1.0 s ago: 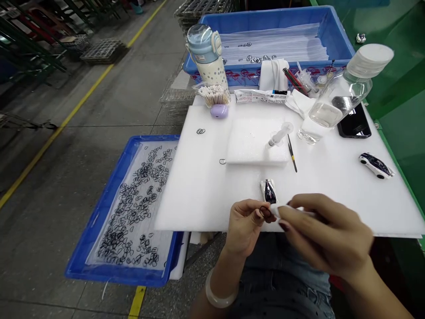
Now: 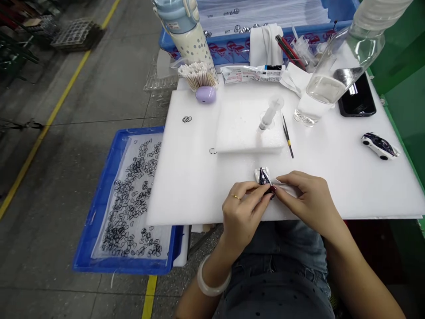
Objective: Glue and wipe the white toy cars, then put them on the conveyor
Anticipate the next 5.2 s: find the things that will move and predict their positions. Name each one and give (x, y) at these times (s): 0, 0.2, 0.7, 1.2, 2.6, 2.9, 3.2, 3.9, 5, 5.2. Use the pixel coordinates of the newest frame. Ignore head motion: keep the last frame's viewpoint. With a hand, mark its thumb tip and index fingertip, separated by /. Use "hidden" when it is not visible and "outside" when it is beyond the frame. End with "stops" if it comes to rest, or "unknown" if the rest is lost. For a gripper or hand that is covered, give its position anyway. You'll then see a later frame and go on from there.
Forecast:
white and black toy car: (264, 180) (264, 181) (263, 182) (263, 185) (318, 181) outside outside stops
white and black toy car: (380, 145) (380, 145) (380, 145) (380, 145) (380, 145) (380, 145) (381, 146) (269, 192) (277, 201) (277, 201)
white wiping cloth: (284, 186) (283, 185) (282, 186) (284, 181) (344, 160) stops
clear glue syringe: (271, 113) (271, 113) (271, 113) (271, 113) (271, 113) (271, 113) (271, 113) (271, 113) (329, 206) (303, 190)
left hand: (267, 192)/(270, 184) (266, 190)/(264, 182) (262, 189)/(262, 177) (265, 197)/(268, 171) (257, 189)/(261, 170) (258, 189)/(265, 179) (259, 189)/(265, 179) (257, 213)/(266, 193) (272, 204)/(278, 189) (274, 202)/(277, 189)
right hand: (276, 185)/(273, 183) (276, 184)/(272, 183) (274, 183)/(273, 183) (282, 183)/(280, 183) (312, 191)/(320, 163) outside (385, 158)/(405, 135) (267, 138)/(269, 118) (288, 174)/(312, 197) (290, 170)/(311, 194)

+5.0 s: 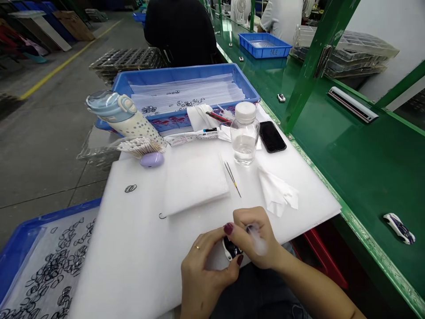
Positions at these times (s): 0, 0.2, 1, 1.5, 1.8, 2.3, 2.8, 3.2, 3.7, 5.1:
white and black toy car: (232, 247) (231, 248) (231, 240) (231, 240) (231, 240) (232, 240) (233, 241) (227, 236) (225, 233) (225, 233)
clear glue syringe: (256, 241) (238, 233) (260, 216) (257, 216) (257, 217) (259, 217) (251, 234) (197, 186) stops
left hand: (229, 252)/(230, 235) (230, 250)/(229, 235) (236, 247)/(231, 236) (236, 246)/(230, 236) (236, 246)/(230, 236) (236, 246)/(230, 236) (238, 246)/(230, 235) (228, 248)/(228, 226) (154, 229)/(153, 222) (177, 242)/(178, 243)
right hand: (221, 225)/(248, 236) (225, 219)/(248, 233) (284, 205)/(261, 238) (275, 201)/(257, 238) (274, 200)/(257, 239) (277, 200)/(259, 237) (259, 211)/(249, 242) (241, 170)/(235, 168) (270, 172)/(266, 174) (292, 165)/(286, 169)

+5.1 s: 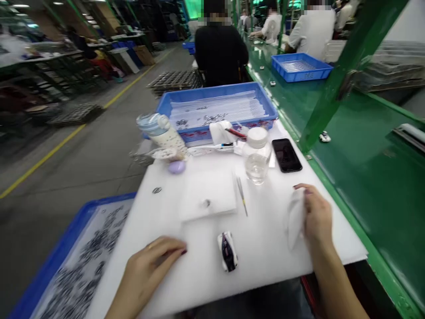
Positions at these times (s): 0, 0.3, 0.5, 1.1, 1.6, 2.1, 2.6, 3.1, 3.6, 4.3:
white wiping cloth: (295, 218) (302, 217) (308, 216) (309, 215) (236, 247) (235, 253) (253, 245) (249, 241) (247, 243) (246, 244)
small metal trim ring: (175, 218) (175, 218) (187, 243) (193, 253) (201, 266) (205, 269) (211, 262) hidden hidden hidden
left hand: (184, 247)/(185, 248) (176, 253)/(184, 240) (179, 250)/(188, 241) (184, 253)/(187, 246) (192, 274)/(209, 260) (194, 274)/(206, 262) (212, 267)/(210, 262) (228, 259)/(225, 249) (222, 257)/(223, 244) (229, 255)/(229, 243)

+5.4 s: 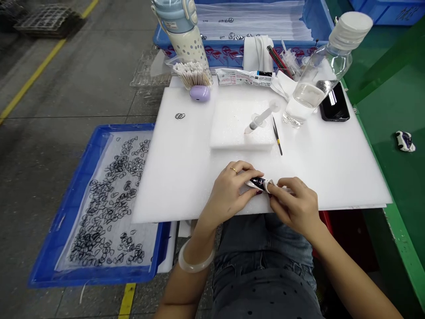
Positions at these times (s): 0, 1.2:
white and black toy car: (259, 184) (414, 186)
white wiping cloth: (271, 186) (317, 167)
right hand: (274, 193)/(265, 187) (410, 184)/(424, 178)

